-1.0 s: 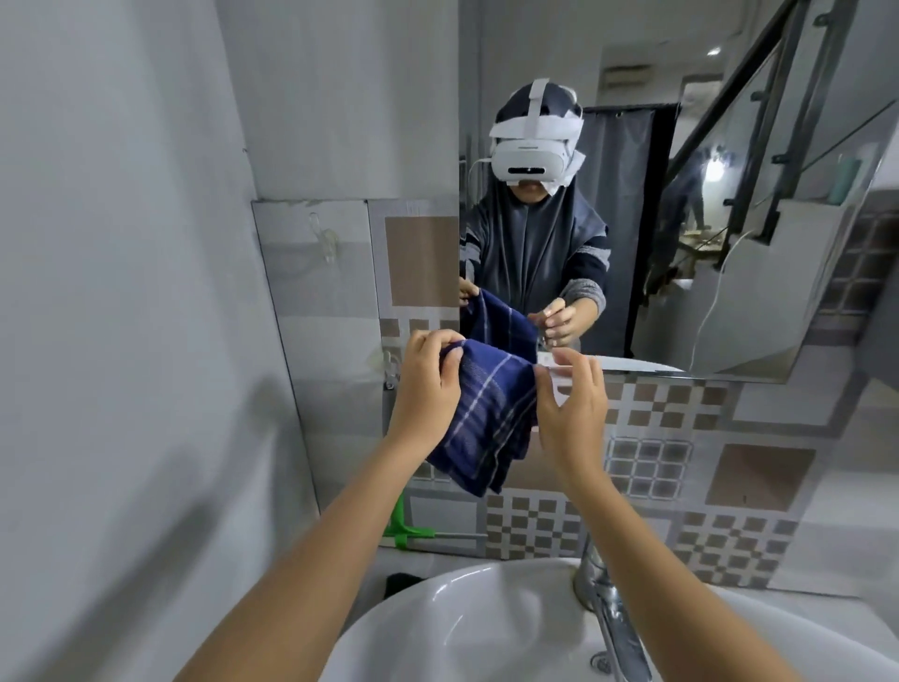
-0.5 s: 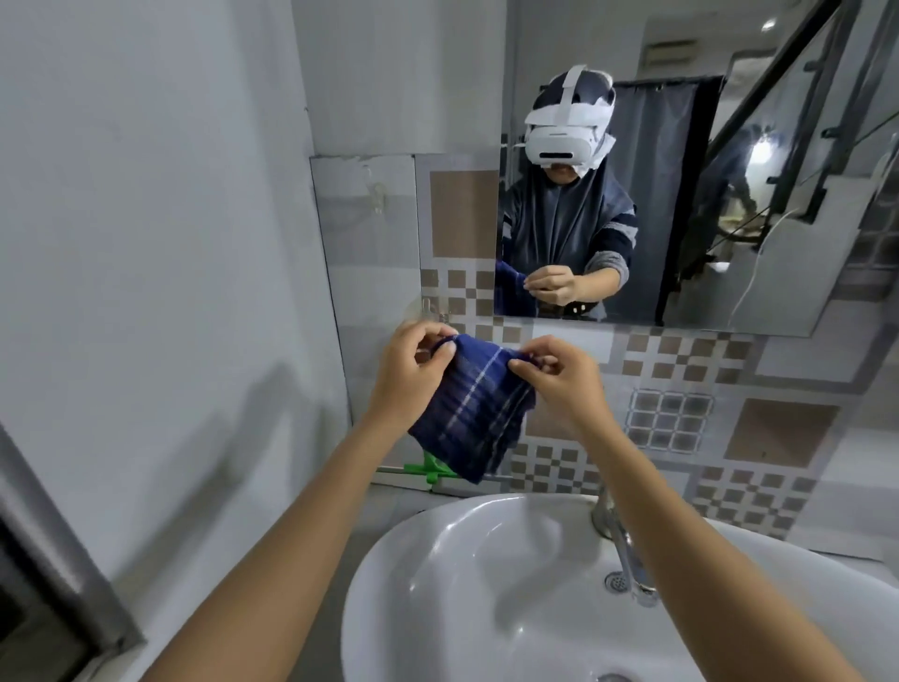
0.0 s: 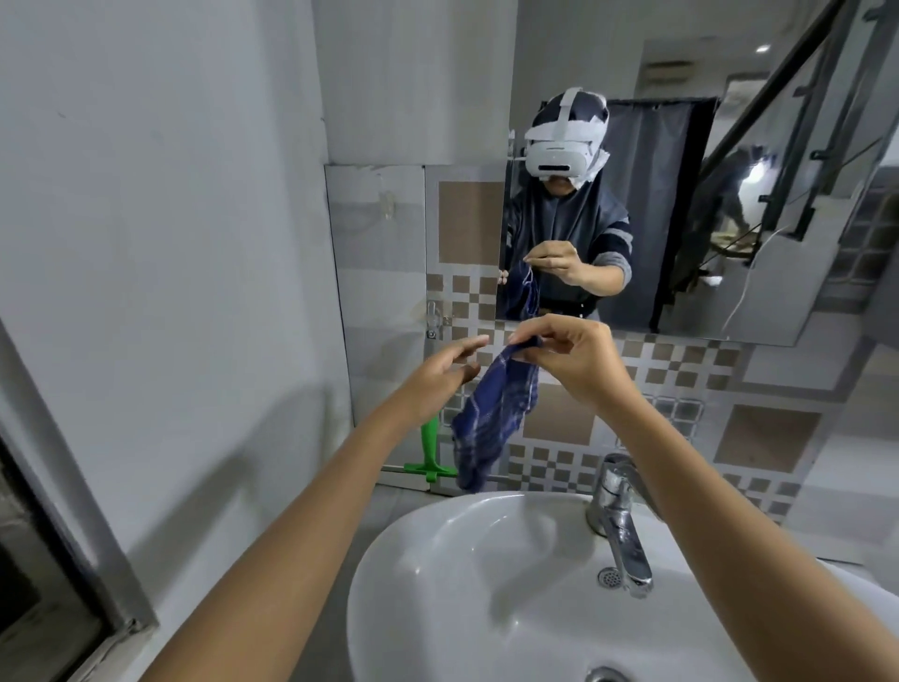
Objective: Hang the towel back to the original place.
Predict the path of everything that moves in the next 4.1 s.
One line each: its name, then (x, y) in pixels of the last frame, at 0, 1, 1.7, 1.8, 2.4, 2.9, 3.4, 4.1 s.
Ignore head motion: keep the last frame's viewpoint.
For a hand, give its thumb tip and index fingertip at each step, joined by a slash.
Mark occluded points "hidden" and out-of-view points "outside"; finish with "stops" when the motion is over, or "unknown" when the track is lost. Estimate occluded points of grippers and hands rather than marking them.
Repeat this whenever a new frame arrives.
blue plaid towel: (492, 411) (488, 420) (426, 364) (414, 325) (385, 226) (392, 255) (389, 261) (385, 260)
left hand: (484, 361)/(496, 340) (474, 354)/(484, 348) (385, 250)/(398, 247) (364, 216)/(374, 213) (332, 129)/(339, 125) (345, 172)/(355, 170) (359, 199)/(367, 186) (364, 216)/(363, 194)
right hand: (515, 356)/(511, 342) (514, 375)/(508, 348) (439, 303)/(440, 300) (423, 261)/(425, 259) (398, 150)/(392, 157) (397, 175)/(396, 183) (403, 197)/(396, 189) (402, 232)/(392, 220)

